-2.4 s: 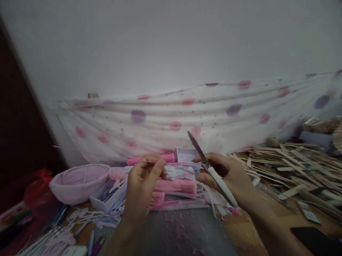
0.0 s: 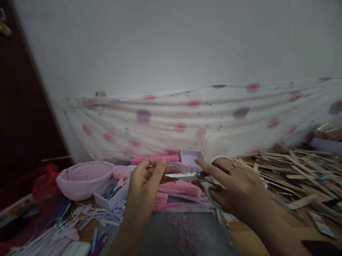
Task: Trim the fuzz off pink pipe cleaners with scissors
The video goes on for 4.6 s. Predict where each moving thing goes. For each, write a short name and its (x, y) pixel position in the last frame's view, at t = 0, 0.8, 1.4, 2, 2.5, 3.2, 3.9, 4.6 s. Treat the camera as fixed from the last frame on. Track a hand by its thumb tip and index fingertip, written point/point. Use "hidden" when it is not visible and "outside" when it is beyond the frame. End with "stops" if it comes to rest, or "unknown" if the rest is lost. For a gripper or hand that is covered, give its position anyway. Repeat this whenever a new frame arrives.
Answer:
scissors with pale green handles: (202, 176) (202, 175) (201, 174) (200, 174) (202, 174) (214, 165) (201, 177) (203, 179)
pink pipe cleaner: (123, 159) (126, 153) (136, 157) (143, 156) (148, 156) (169, 166) (132, 154) (110, 157)
left hand: (168, 158)/(164, 166) (168, 158)/(165, 164) (170, 157)/(168, 165) (167, 155)/(165, 165) (168, 156)/(162, 164) (174, 160)/(169, 168) (162, 155)/(159, 160) (161, 155)/(159, 161)
right hand: (204, 174)/(197, 161) (198, 176)/(197, 162) (202, 174)/(198, 164) (196, 176)/(198, 167) (198, 176)/(199, 167) (200, 172)/(201, 161) (195, 182)/(191, 164) (196, 186)/(192, 165)

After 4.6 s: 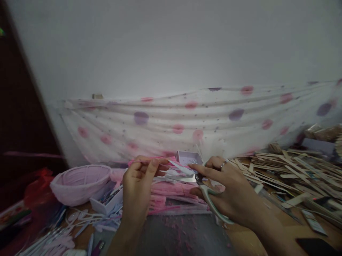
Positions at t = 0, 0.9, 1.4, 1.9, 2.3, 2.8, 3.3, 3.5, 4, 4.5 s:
scissors with pale green handles: (200, 181) (200, 180) (200, 181) (207, 176) (203, 177) (203, 183) (203, 182) (203, 181) stops
pink pipe cleaner: (107, 161) (125, 161) (122, 159) (117, 160) (136, 158) (136, 160) (122, 158) (111, 154) (133, 159) (124, 159)
right hand: (193, 187)/(189, 167) (195, 186)/(192, 170) (194, 187)/(191, 173) (196, 181)/(199, 169) (197, 185)/(194, 165) (196, 193)/(192, 169) (196, 190)/(194, 168) (197, 189)/(195, 168) (197, 185)/(196, 169) (198, 182)/(196, 170)

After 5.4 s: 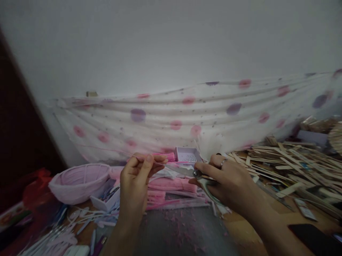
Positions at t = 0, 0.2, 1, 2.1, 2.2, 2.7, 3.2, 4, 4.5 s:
scissors with pale green handles: (198, 174) (203, 168) (202, 178) (206, 171) (208, 170) (200, 172) stops
pink pipe cleaner: (136, 159) (136, 159) (143, 160) (119, 162) (107, 163) (84, 169) (92, 167) (97, 165) (99, 165)
left hand: (155, 155)/(153, 163) (154, 154)/(153, 161) (158, 156)/(159, 159) (152, 153)/(152, 159) (151, 152)/(151, 159) (154, 155)/(149, 164) (156, 155)/(151, 164) stops
right hand: (194, 176)/(195, 168) (198, 172)/(202, 165) (193, 185)/(195, 174) (195, 182)/(197, 167) (195, 178)/(198, 161) (194, 173)/(195, 161) (201, 171)/(195, 161) stops

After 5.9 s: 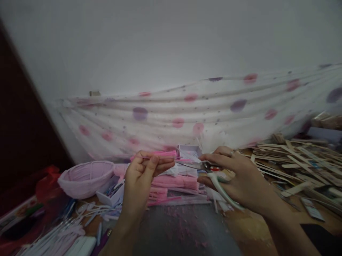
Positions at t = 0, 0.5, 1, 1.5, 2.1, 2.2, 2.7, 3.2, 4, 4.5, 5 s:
scissors with pale green handles: (208, 170) (206, 171) (204, 170) (203, 173) (202, 171) (202, 171) (205, 170) (203, 172) (203, 175) stops
pink pipe cleaner: (139, 157) (124, 160) (111, 161) (119, 160) (111, 158) (102, 159) (103, 159) (106, 158) (119, 159) (120, 161) (125, 161)
left hand: (159, 154)/(156, 159) (163, 157)/(161, 164) (164, 159)/(159, 165) (162, 158)/(159, 165) (162, 158)/(157, 165) (161, 158)/(159, 164) (160, 160)/(158, 166) (162, 161)/(158, 168) (161, 162)/(160, 170) (161, 162)/(161, 170) (161, 163)/(159, 173)
right hand: (200, 177)/(200, 160) (202, 175)/(200, 162) (211, 171)/(198, 160) (212, 172)/(198, 161) (206, 171)/(197, 161) (206, 171)/(198, 161) (209, 170)/(199, 160) (207, 171)/(197, 162) (203, 176)/(196, 166) stops

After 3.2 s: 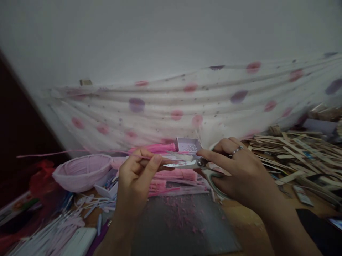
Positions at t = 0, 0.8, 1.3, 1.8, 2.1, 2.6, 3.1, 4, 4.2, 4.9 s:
scissors with pale green handles: (203, 164) (204, 167) (204, 168) (205, 168) (205, 167) (206, 168) (225, 144) (209, 157) (216, 151) (215, 195)
pink pipe cleaner: (99, 151) (114, 152) (114, 154) (121, 154) (120, 155) (133, 155) (178, 155) (176, 156) (165, 155) (174, 160)
left hand: (161, 153)/(157, 161) (160, 154)/(159, 163) (160, 155)/(160, 163) (160, 156)/(158, 166) (159, 157)/(156, 168) (156, 154)/(154, 167) (176, 156)/(171, 161) (163, 146)/(166, 153) (141, 141)/(145, 145) (182, 160)/(179, 164)
right hand: (207, 163)/(197, 154) (203, 168)/(196, 159) (205, 169)/(197, 159) (205, 168)/(198, 159) (206, 167)/(199, 159) (211, 163)/(201, 161) (210, 148)/(209, 147) (194, 171)/(198, 162) (199, 165)/(205, 158) (209, 209)/(208, 200)

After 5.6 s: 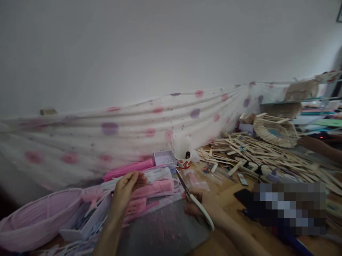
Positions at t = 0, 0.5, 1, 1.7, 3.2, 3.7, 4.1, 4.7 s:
scissors with pale green handles: (190, 196) (212, 251) outside outside (216, 250) outside stops
pink pipe cleaner: (142, 178) (141, 208) (145, 249) (118, 222) outside outside (180, 225) outside
left hand: (141, 173)/(142, 175) (139, 208)/(136, 203) (145, 247)/(140, 240) (114, 228)/(116, 230) outside outside outside outside
right hand: (185, 214)/(185, 203) outside/(194, 249) outside outside (222, 247)/(213, 243) outside (180, 230)/(186, 237) outside

